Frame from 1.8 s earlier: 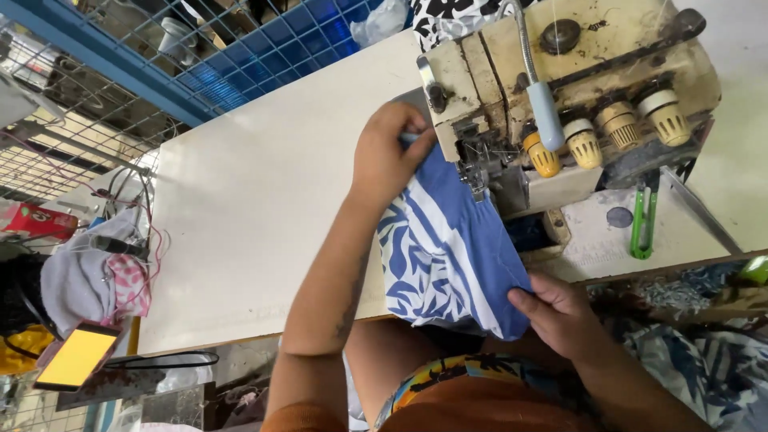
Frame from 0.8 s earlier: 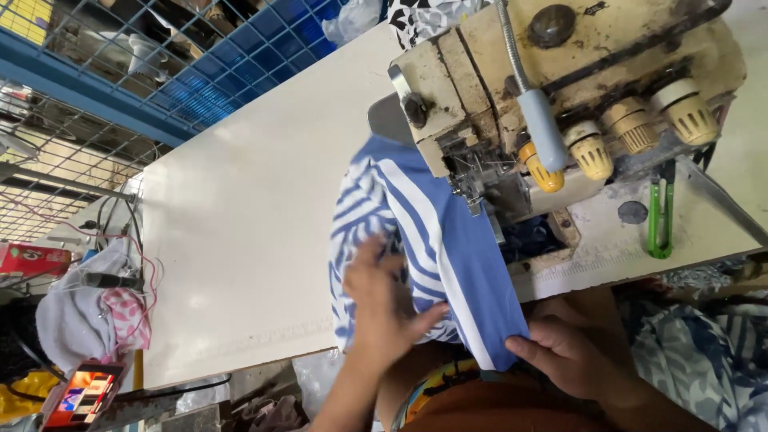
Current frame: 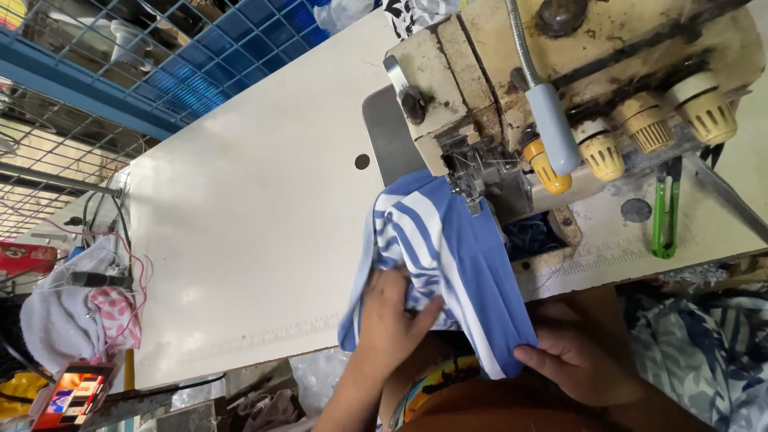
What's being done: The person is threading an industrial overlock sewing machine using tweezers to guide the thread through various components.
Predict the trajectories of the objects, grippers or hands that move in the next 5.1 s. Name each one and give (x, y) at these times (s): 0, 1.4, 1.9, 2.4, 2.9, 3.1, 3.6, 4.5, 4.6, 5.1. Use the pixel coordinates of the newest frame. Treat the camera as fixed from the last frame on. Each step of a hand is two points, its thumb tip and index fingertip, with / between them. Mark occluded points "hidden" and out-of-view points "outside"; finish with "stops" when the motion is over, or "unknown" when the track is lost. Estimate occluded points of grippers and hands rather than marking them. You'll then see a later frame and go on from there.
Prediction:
blue and white floral striped fabric: (438, 266) (449, 269) (454, 268) (417, 253) (439, 255) (443, 260) (445, 261) (439, 257) (440, 263) (450, 266)
left hand: (437, 298)/(415, 273) (450, 303)/(420, 293) (453, 307)/(400, 258) (322, 250)/(288, 216) (403, 283)/(393, 285) (383, 263)/(378, 266) (415, 287)/(392, 257) (395, 277)/(392, 276) (383, 266)/(380, 265) (434, 283)/(415, 293)
right hand: (518, 348)/(514, 360) (519, 357)/(509, 367) (519, 351)/(519, 368) (517, 352)/(523, 364) (525, 356)/(513, 369) (522, 351)/(511, 360) (524, 349)/(524, 363) (521, 346)/(527, 359) (519, 348)/(537, 360) (520, 355)/(531, 371)

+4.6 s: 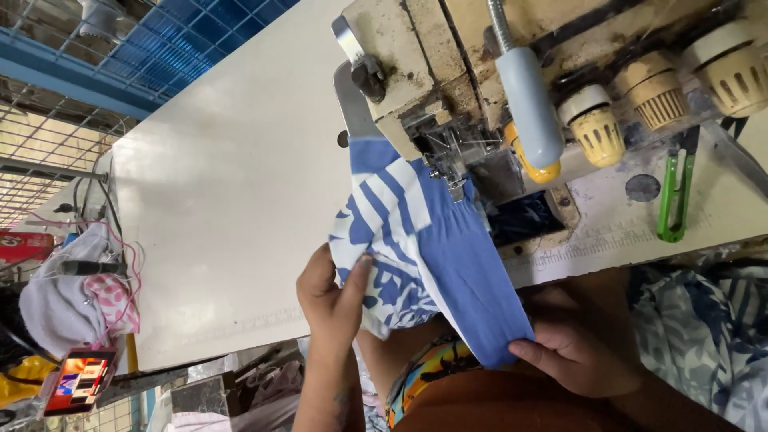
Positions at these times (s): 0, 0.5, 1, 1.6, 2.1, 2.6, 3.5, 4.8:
left hand: (363, 258)/(361, 257) (420, 273)/(399, 284) (437, 300)/(369, 242) (367, 263)/(326, 244) (369, 270)/(325, 239) (406, 278)/(390, 287) (358, 263)/(333, 249) (414, 291)/(371, 235)
right hand: (509, 341)/(528, 351) (511, 346)/(523, 360) (509, 351)/(517, 366) (507, 353)/(537, 369) (516, 358)/(523, 369) (511, 359)/(517, 372) (505, 353)/(533, 369) (514, 347)/(533, 368)

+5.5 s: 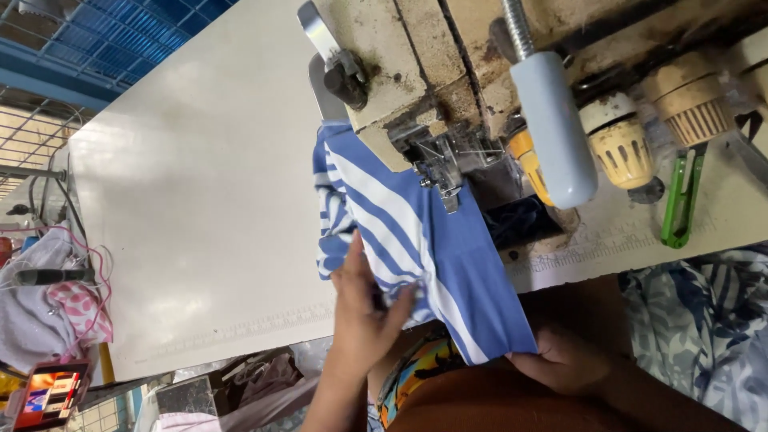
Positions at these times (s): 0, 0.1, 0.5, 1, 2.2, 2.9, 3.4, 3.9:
blue and white floral striped fabric: (414, 240) (412, 242) (400, 233) (415, 220) (343, 323) (516, 428) outside outside
left hand: (415, 287)/(354, 240) (395, 286)/(341, 233) (345, 237)/(258, 231) (444, 276)/(395, 199) outside/(514, 425) unknown
right hand: (502, 352)/(514, 368) (501, 353)/(514, 369) (500, 350)/(522, 370) (511, 321)/(492, 321) outside/(513, 393) unknown

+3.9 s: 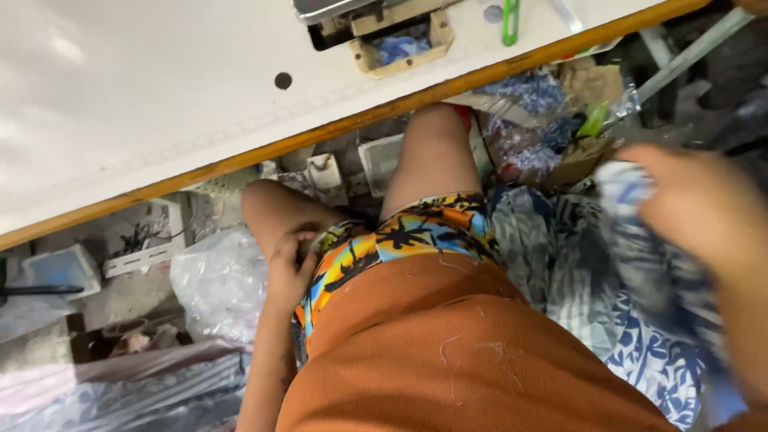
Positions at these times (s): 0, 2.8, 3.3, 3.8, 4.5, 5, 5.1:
blue and white floral striped fabric: (642, 276) (278, 230) (202, 239) (332, 131) (357, 191) (384, 194) (384, 195)
left hand: (315, 246)/(313, 238) (138, 282)/(141, 270) (233, 210)/(219, 185) (265, 195)/(267, 188) (372, 194)/(372, 192) (356, 193)/(353, 189) (351, 193)/(350, 185)

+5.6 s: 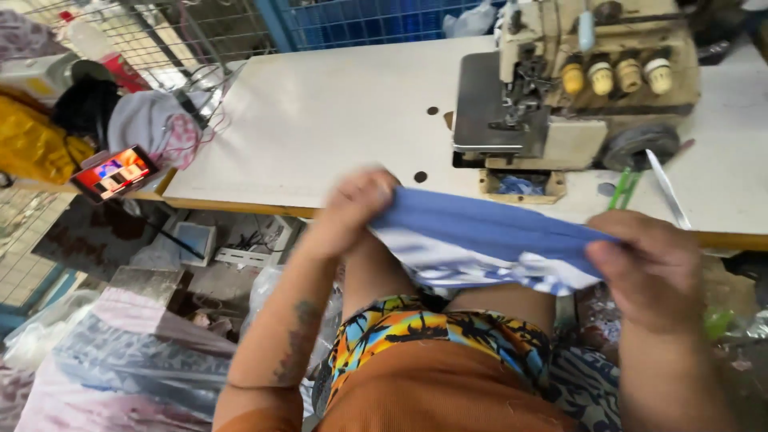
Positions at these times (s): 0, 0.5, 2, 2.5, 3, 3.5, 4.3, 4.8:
blue and white floral striped fabric: (486, 240) (465, 206) (476, 213) (444, 209) (445, 195) (468, 208) (457, 201) (428, 210)
left hand: (396, 191)/(397, 198) (485, 126)/(468, 115) (469, 219)/(491, 223) (403, 152)/(416, 155) (396, 101)/(393, 101) (486, 139)/(483, 108) (496, 143)/(494, 122) (416, 149)/(422, 134)
right hand: (598, 245)/(586, 229) (520, 189)/(520, 189) (478, 247)/(465, 246) (491, 321)/(469, 317) (487, 311)/(469, 296) (496, 289)/(491, 294) (459, 312)/(451, 311) (590, 236)/(589, 225)

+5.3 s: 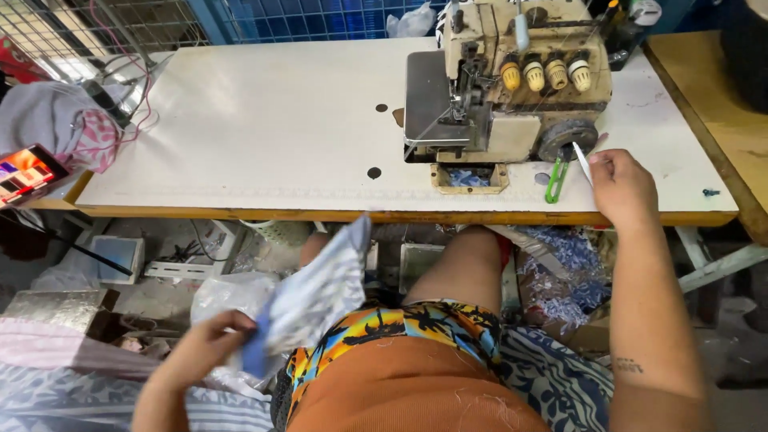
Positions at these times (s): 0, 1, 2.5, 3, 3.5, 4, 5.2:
blue and white floral striped fabric: (310, 294) (567, 357) stops
pink thread snips: (601, 139) (453, 148) (574, 153) stops
cream sewing machine front cover: (512, 137) (512, 137) (512, 137) (511, 137) (512, 141) (507, 152) (517, 159)
white thread tail: (425, 132) (422, 135) (439, 77) (437, 54) (437, 54) (416, 66) hidden
left hand: (243, 330)/(252, 328) (387, 165)/(396, 167) (447, 154)/(446, 119) (449, 160)/(461, 112) (416, 128)/(415, 102) (405, 102)/(400, 100) (441, 113)/(435, 118)
right hand: (598, 156)/(601, 156) (457, 160)/(468, 155) (487, 135)/(518, 130) (488, 135)/(525, 129) (499, 132)/(534, 127) (504, 151)/(531, 136) (587, 150)/(638, 116)

